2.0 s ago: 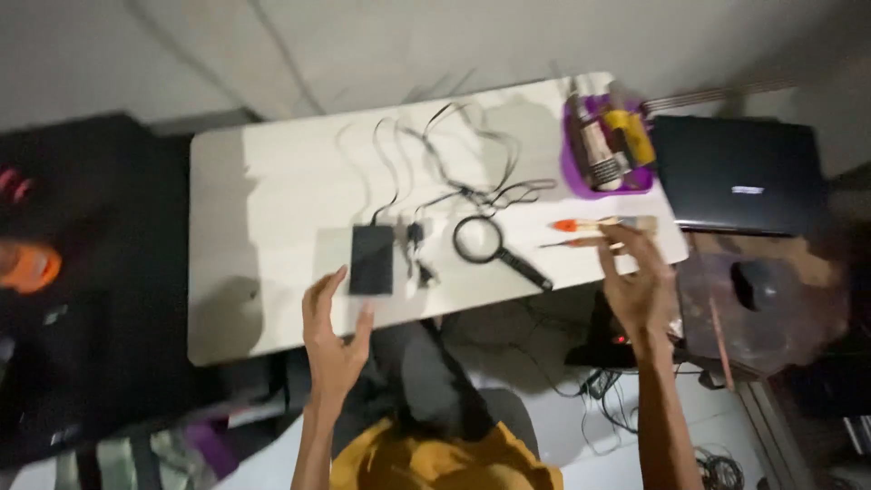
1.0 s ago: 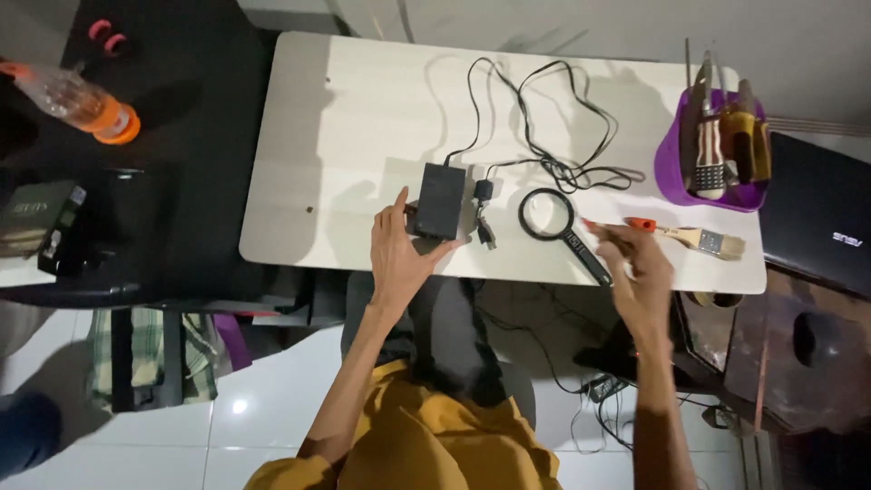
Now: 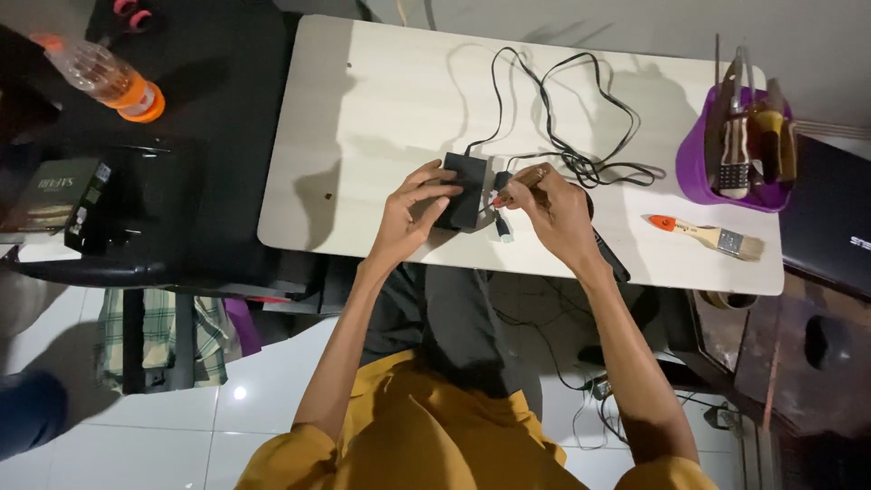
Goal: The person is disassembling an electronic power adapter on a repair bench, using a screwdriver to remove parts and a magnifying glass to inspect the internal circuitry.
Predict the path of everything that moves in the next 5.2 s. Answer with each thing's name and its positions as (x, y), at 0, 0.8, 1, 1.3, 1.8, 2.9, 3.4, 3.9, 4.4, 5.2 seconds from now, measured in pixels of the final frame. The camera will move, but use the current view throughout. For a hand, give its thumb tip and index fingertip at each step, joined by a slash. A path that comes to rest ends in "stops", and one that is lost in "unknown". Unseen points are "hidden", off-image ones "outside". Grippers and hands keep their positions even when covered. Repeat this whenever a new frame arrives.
amber-handled tester screwdriver: (512, 193) (525, 238) (527, 245) (557, 234) (520, 196) (492, 194) (492, 195) (478, 212) (492, 224) (544, 198)
left hand: (447, 194)/(461, 187) (501, 233)/(505, 228) (507, 236)/(510, 232) (483, 238)/(478, 222) (468, 234)/(435, 193) (480, 234)/(436, 189) (481, 236)/(435, 187) (484, 211)/(484, 199) (491, 229)/(496, 212) (487, 211)/(500, 197)
right hand: (513, 184)/(512, 184) (534, 240)/(527, 231) (529, 247)/(523, 241) (563, 233)/(556, 227) (516, 193)/(514, 197) (466, 205)/(493, 198) (466, 209)/(482, 201) (491, 235)/(490, 224) (502, 234)/(497, 223) (549, 199)/(562, 190)

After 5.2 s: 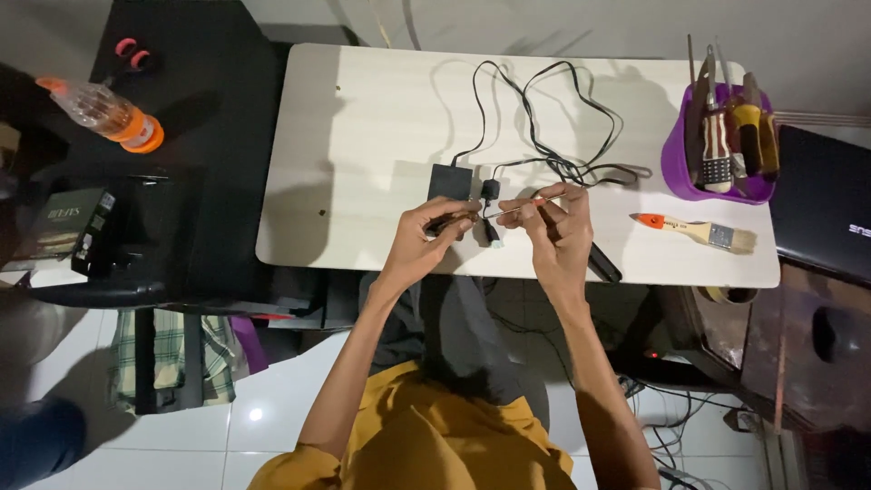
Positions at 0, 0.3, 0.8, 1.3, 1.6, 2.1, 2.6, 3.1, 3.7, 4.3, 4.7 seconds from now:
amber-handled tester screwdriver: (524, 204) (498, 208) (473, 210) (468, 197) (485, 195) (474, 191) (465, 196) (473, 201) (454, 204) (462, 204) (570, 193)
left hand: (470, 220)/(482, 205) (471, 219)/(483, 207) (468, 225)/(473, 205) (455, 203)/(454, 187) (436, 204)/(441, 196) (450, 218)/(459, 213) (451, 217)/(460, 212) (453, 226)/(460, 217) (455, 230)/(457, 221) (463, 228)/(459, 216) (373, 224)/(361, 207)
right hand: (528, 205)/(539, 195) (506, 210)/(514, 201) (478, 214)/(479, 208) (481, 214)/(485, 202) (506, 202)/(509, 187) (462, 202)/(470, 187) (457, 203)/(463, 189) (453, 209)/(467, 196) (455, 215)/(441, 184) (458, 224)/(453, 181) (568, 207)/(559, 174)

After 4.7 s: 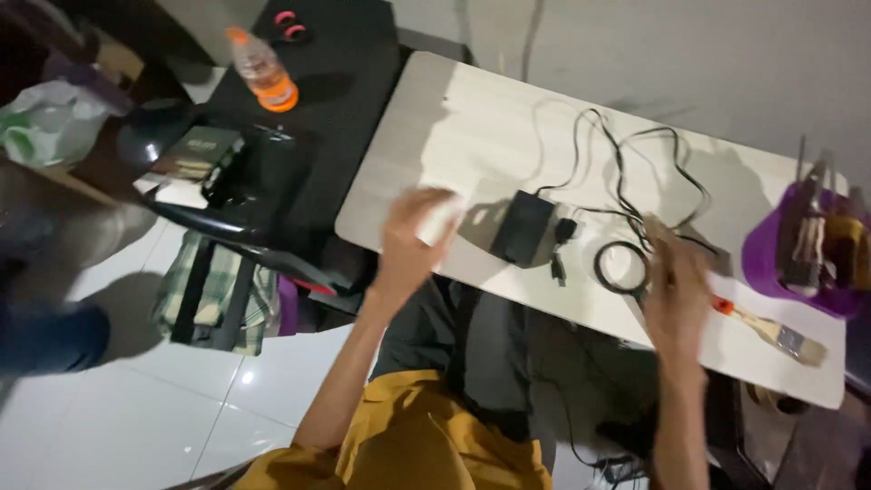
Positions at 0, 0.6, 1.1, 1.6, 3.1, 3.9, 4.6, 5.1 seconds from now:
amber-handled tester screwdriver: (659, 245) (681, 286) (685, 289) (692, 294) stops
orange screwdriver bit holder: (276, 93) (276, 93) (271, 76) (439, 194) (468, 198) stops
clear plastic cover with orange tip: (255, 60) (255, 60) (247, 37) (438, 178) (502, 145) stops
left hand: (464, 221)/(458, 202) (299, 73)/(227, 49) (279, 64)/(242, 76) (447, 201)/(427, 181) (474, 214)/(465, 179) (475, 214)/(463, 176) (471, 217)/(464, 180) (467, 214)/(463, 184)
right hand: (651, 258)/(653, 223) (686, 295)/(688, 285) (687, 301)/(695, 285) (623, 245)/(635, 233) (491, 161)/(488, 148) (490, 190)/(485, 181) (483, 209)/(496, 214) (472, 211)/(482, 216)

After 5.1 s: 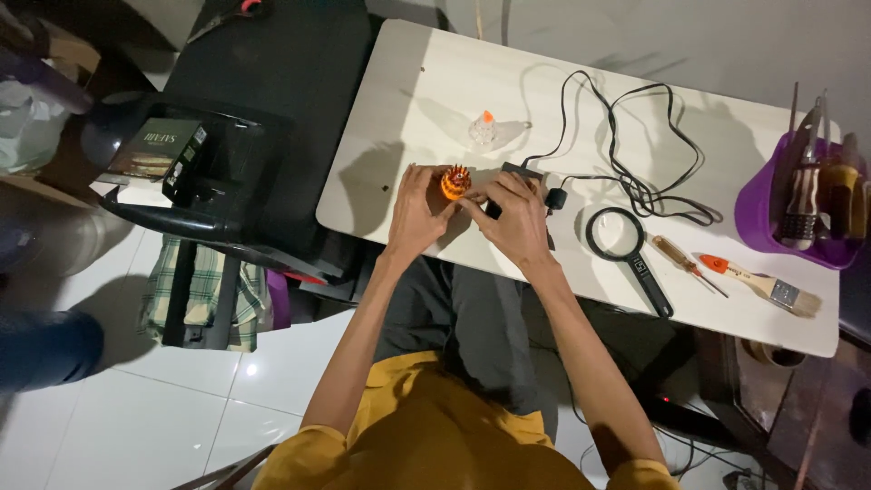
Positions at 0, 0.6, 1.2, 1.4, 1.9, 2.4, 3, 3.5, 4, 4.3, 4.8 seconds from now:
left hand: (456, 201)/(450, 170) (458, 203)/(445, 169) (456, 199)/(449, 174) (457, 200)/(447, 177) (456, 202)/(443, 180) (462, 203)/(443, 169) (464, 208)/(452, 190) (486, 244)/(488, 246) (494, 243)/(491, 244) (498, 236)/(495, 227) (511, 235)/(508, 229)
right hand: (460, 198)/(471, 202) (462, 194)/(472, 195) (474, 186)/(477, 188) (474, 189)/(476, 190) (474, 190)/(480, 190) (533, 193)/(536, 191) (533, 230)/(527, 224) (529, 231)/(527, 230) (524, 230)/(524, 229) stops

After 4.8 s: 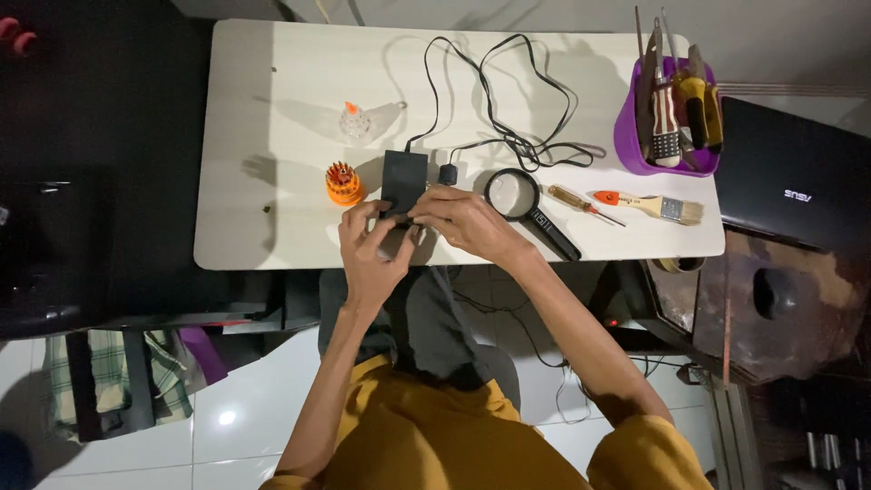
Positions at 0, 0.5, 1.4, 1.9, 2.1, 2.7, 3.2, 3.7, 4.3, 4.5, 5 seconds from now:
red and black precision screwdriver: hidden hidden hidden hidden (333, 171) (342, 155) (434, 201) (428, 202) (413, 207) (415, 204) (395, 208)
right hand: (419, 217)/(409, 215) (416, 219)/(405, 213) (412, 216)/(411, 215) (378, 189)/(378, 179) (345, 175)/(339, 162) (352, 156)/(344, 143) (420, 213)/(410, 205) (420, 215)/(415, 209) (405, 222)/(398, 204) (407, 219)/(401, 203) (391, 202)/(377, 196)

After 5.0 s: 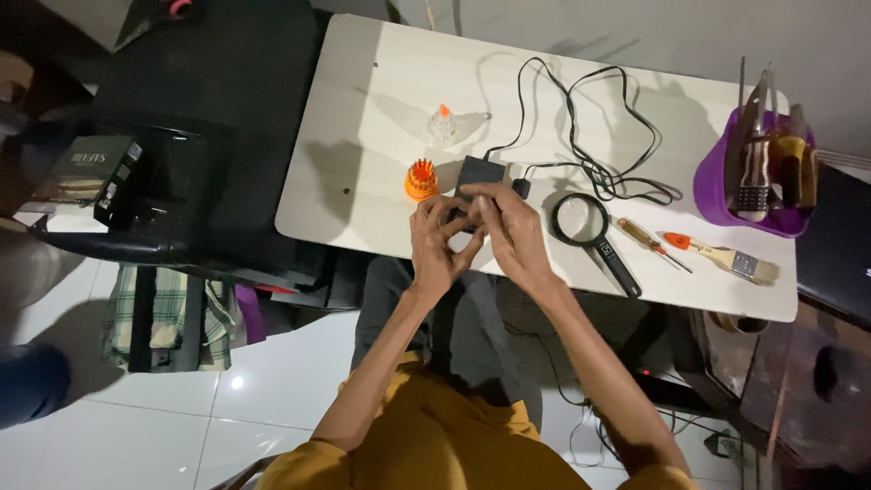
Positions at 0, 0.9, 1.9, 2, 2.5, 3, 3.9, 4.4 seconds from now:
red and black precision screwdriver: (478, 207) (483, 204) (484, 203) (482, 202) (485, 198) (493, 208) stops
left hand: (484, 226)/(484, 227) (489, 228)/(474, 229) (483, 225)/(475, 233) (484, 223)/(475, 231) (497, 238)/(472, 204) stops
right hand: (476, 201)/(462, 193) (489, 184)/(483, 225) (486, 182)/(478, 215) (489, 173)/(487, 216) (474, 181)/(488, 205) (491, 217)/(505, 216) (496, 226)/(504, 210) (499, 229)/(498, 216)

